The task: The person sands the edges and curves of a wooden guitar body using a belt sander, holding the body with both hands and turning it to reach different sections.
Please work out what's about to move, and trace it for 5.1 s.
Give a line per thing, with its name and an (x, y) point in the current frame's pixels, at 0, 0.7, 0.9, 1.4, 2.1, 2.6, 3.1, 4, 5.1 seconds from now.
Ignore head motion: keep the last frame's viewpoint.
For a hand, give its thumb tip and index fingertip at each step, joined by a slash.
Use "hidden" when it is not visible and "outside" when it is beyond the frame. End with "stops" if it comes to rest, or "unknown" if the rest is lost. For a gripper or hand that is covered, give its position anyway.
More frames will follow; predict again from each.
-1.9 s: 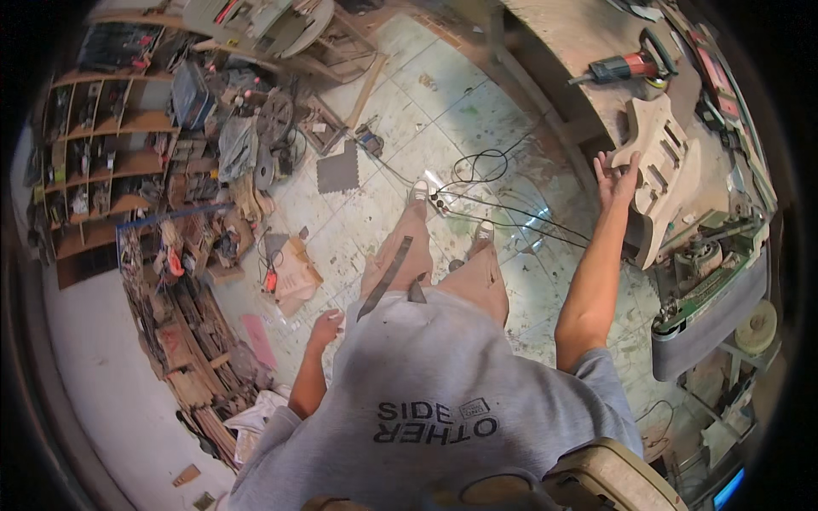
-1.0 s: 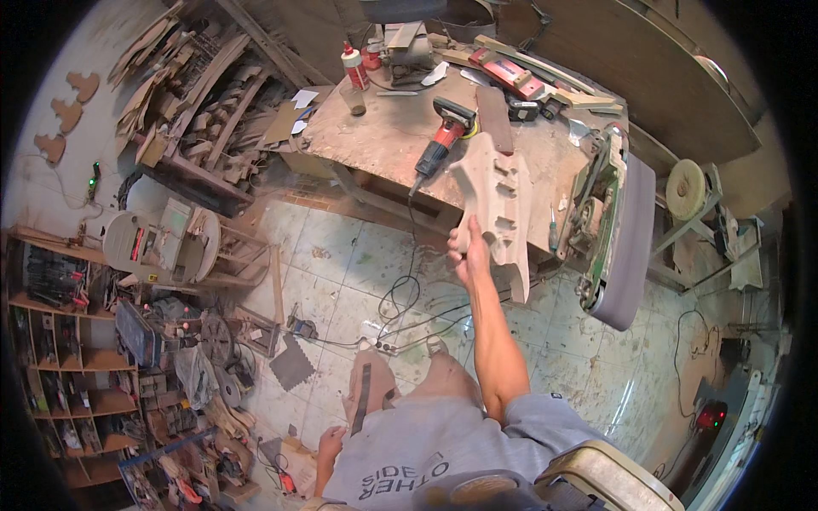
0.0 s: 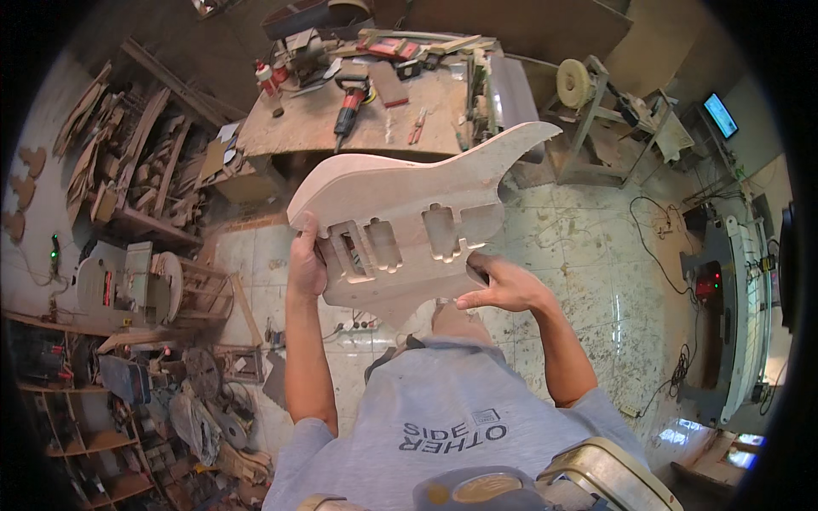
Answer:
unfinished wooden guitar body: (403, 230) (530, 67) (547, 53) (509, 92) (496, 100) (487, 102) (531, 112) (502, 107) (506, 104)
left hand: (296, 211)/(328, 202) (422, 45)/(434, 39) (426, 30)/(440, 22) (441, 83)/(438, 81) (439, 97)/(433, 97) (434, 82)/(413, 95) (497, 90)/(478, 74) (469, 78)/(451, 60) (478, 85)/(452, 61)
right hand: (458, 306)/(468, 270) (595, 101)/(575, 101) (587, 73)/(584, 70) (563, 75)/(563, 68) (527, 82)/(534, 74) (513, 80)/(523, 72) (561, 99)/(571, 92) (536, 89)/(549, 84) (538, 93)/(544, 77)

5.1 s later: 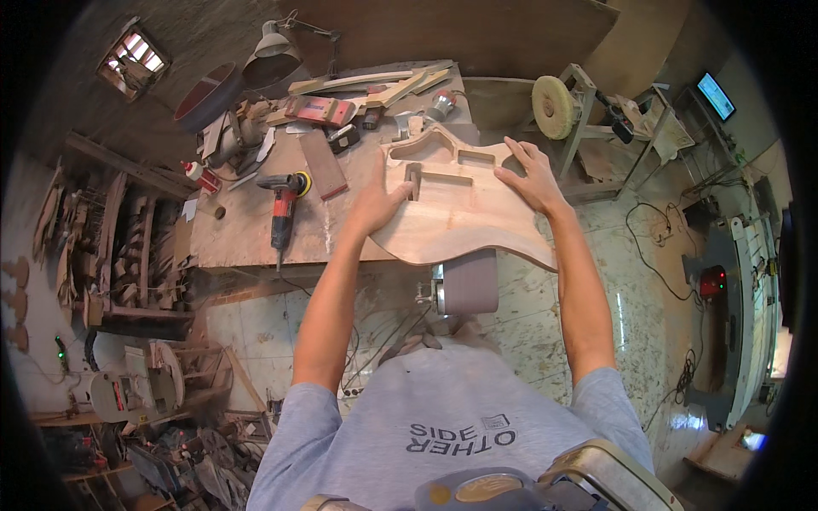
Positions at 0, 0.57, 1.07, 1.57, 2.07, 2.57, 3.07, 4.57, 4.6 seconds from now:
unfinished wooden guitar body: (454, 202) (439, 205) (421, 200) (406, 195) (386, 194) (457, 206) (511, 215) (409, 191) (406, 190)
left hand: (412, 187)/(376, 149) (394, 184)/(366, 140) (380, 179)/(352, 141) (364, 177)/(336, 140) (344, 177)/(319, 145) (415, 182)/(390, 143) (479, 187)/(454, 145) (358, 166)/(340, 132) (355, 166)/(338, 132)
right hand: (498, 174)/(507, 140) (484, 179)/(501, 147) (466, 176)/(487, 144) (449, 167)/(468, 135) (428, 167)/(449, 134) (504, 183)/(520, 152) (562, 195)/(574, 171) (447, 169)/(470, 134) (444, 169)/(467, 133)

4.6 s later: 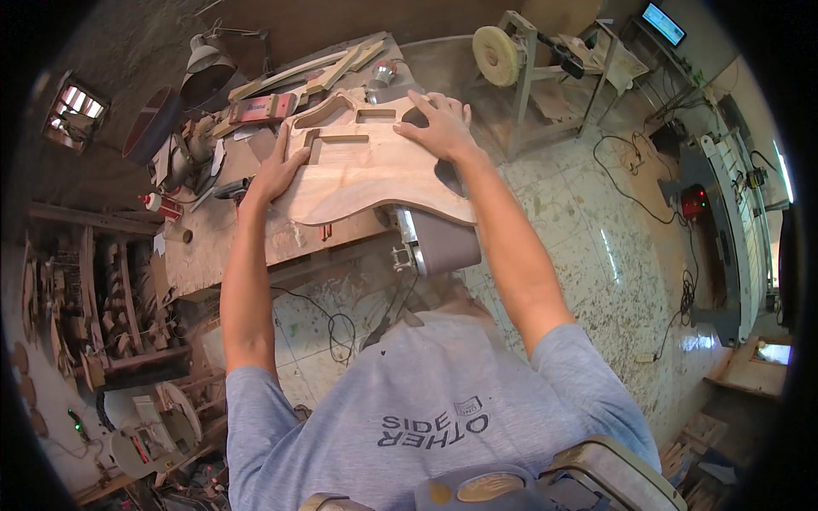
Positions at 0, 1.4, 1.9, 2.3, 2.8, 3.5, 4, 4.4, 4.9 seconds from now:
unfinished wooden guitar body: (363, 162) (480, 162) (395, 161) (346, 165) (387, 166) (486, 162) (399, 159) (347, 165) (377, 166)
left hand: (307, 150)/(283, 122) (438, 145)/(400, 111) (337, 155)/(304, 127) (288, 160)/(265, 135) (331, 154)/(307, 126) (444, 143)/(411, 108) (347, 152)/(316, 123) (289, 163)/(265, 137) (321, 158)/(297, 129)
right hand: (396, 132)/(413, 93) (517, 125)/(525, 101) (427, 124)/(434, 90) (373, 132)/(389, 95) (423, 134)/(439, 99) (529, 132)/(538, 107) (438, 122)/(445, 90) (375, 130)/(389, 95) (414, 132)/(430, 98)

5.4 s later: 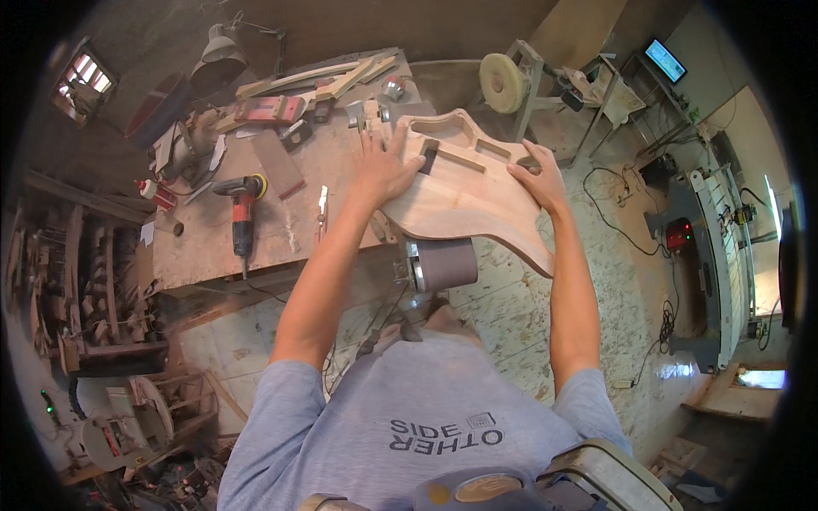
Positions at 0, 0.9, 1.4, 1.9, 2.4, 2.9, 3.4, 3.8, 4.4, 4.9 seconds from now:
unfinished wooden guitar body: (460, 188) (380, 176) (352, 178) (433, 187) (496, 192) (552, 113) (545, 142) (521, 145) (507, 153) (513, 155)
left hand: (422, 161)/(400, 122) (325, 166)/(303, 135) (291, 168)/(275, 138) (385, 166)/(362, 132) (461, 159)/(439, 126) (395, 82)/(468, 103) (422, 108)/(439, 65) (406, 115)/(427, 51) (377, 75)/(420, 46) (373, 50)/(443, 36)
right hand: (509, 166)/(524, 142) (421, 146)/(433, 113) (385, 149)/(405, 114) (481, 164)/(496, 132) (547, 173)/(571, 144) (620, 193)/(702, 168) (608, 213)/(654, 205) (613, 203)/(595, 185) (582, 203)/(570, 196) (570, 206)/(557, 197)

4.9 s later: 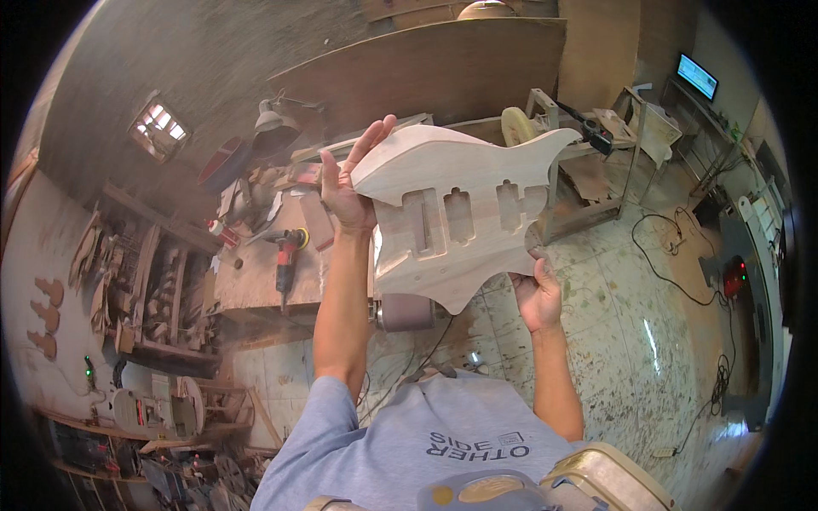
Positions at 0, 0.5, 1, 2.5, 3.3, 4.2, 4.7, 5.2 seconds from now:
unfinished wooden guitar body: (456, 215) (436, 222) (410, 220) (441, 252) (486, 429) (449, 421) (434, 393) (438, 382)
left hand: (315, 153)/(379, 122) (305, 163)/(359, 138) (316, 175)/(345, 148) (330, 253)/(371, 170) (522, 347)/(530, 351) (425, 355)/(445, 353) (422, 334)/(435, 324) (422, 325)/(439, 320)
right hand: (544, 259)/(532, 251) (519, 273)/(516, 264) (496, 266)/(498, 257) (576, 296)/(563, 261) (533, 396)/(507, 386) (431, 479)/(463, 442) (409, 439)/(438, 406) (414, 417)/(441, 389)

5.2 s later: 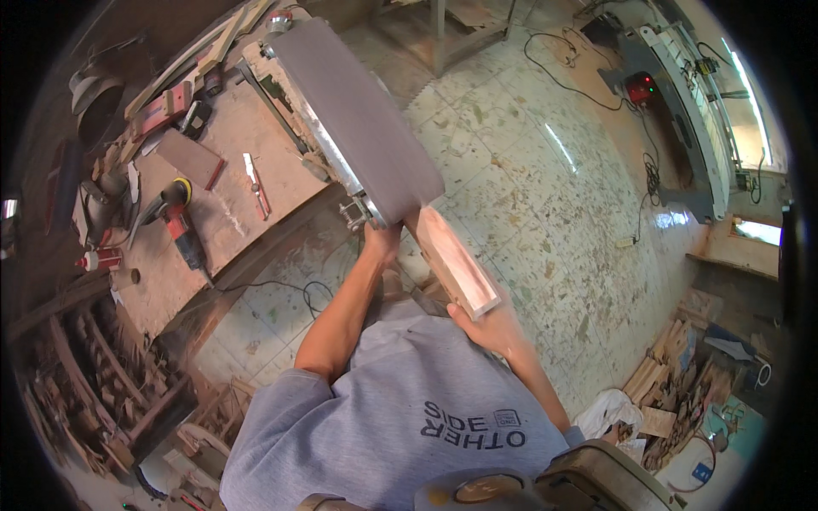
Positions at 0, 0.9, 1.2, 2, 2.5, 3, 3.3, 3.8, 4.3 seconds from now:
unfinished wooden guitar body: (445, 255) (438, 249) (429, 244) (434, 252) (451, 254) (481, 283) (494, 296) (464, 270) (450, 250)
left hand: (382, 201)/(392, 187) (406, 217)/(418, 220) unknown
right hand: (454, 309)/(464, 261) (428, 272)/(451, 239) (418, 262)/(449, 241) (430, 287)/(453, 250) (452, 306)/(467, 254) (492, 367)/(509, 302) (506, 393)/(521, 329) (463, 340)/(476, 279) (446, 297)/(459, 250)

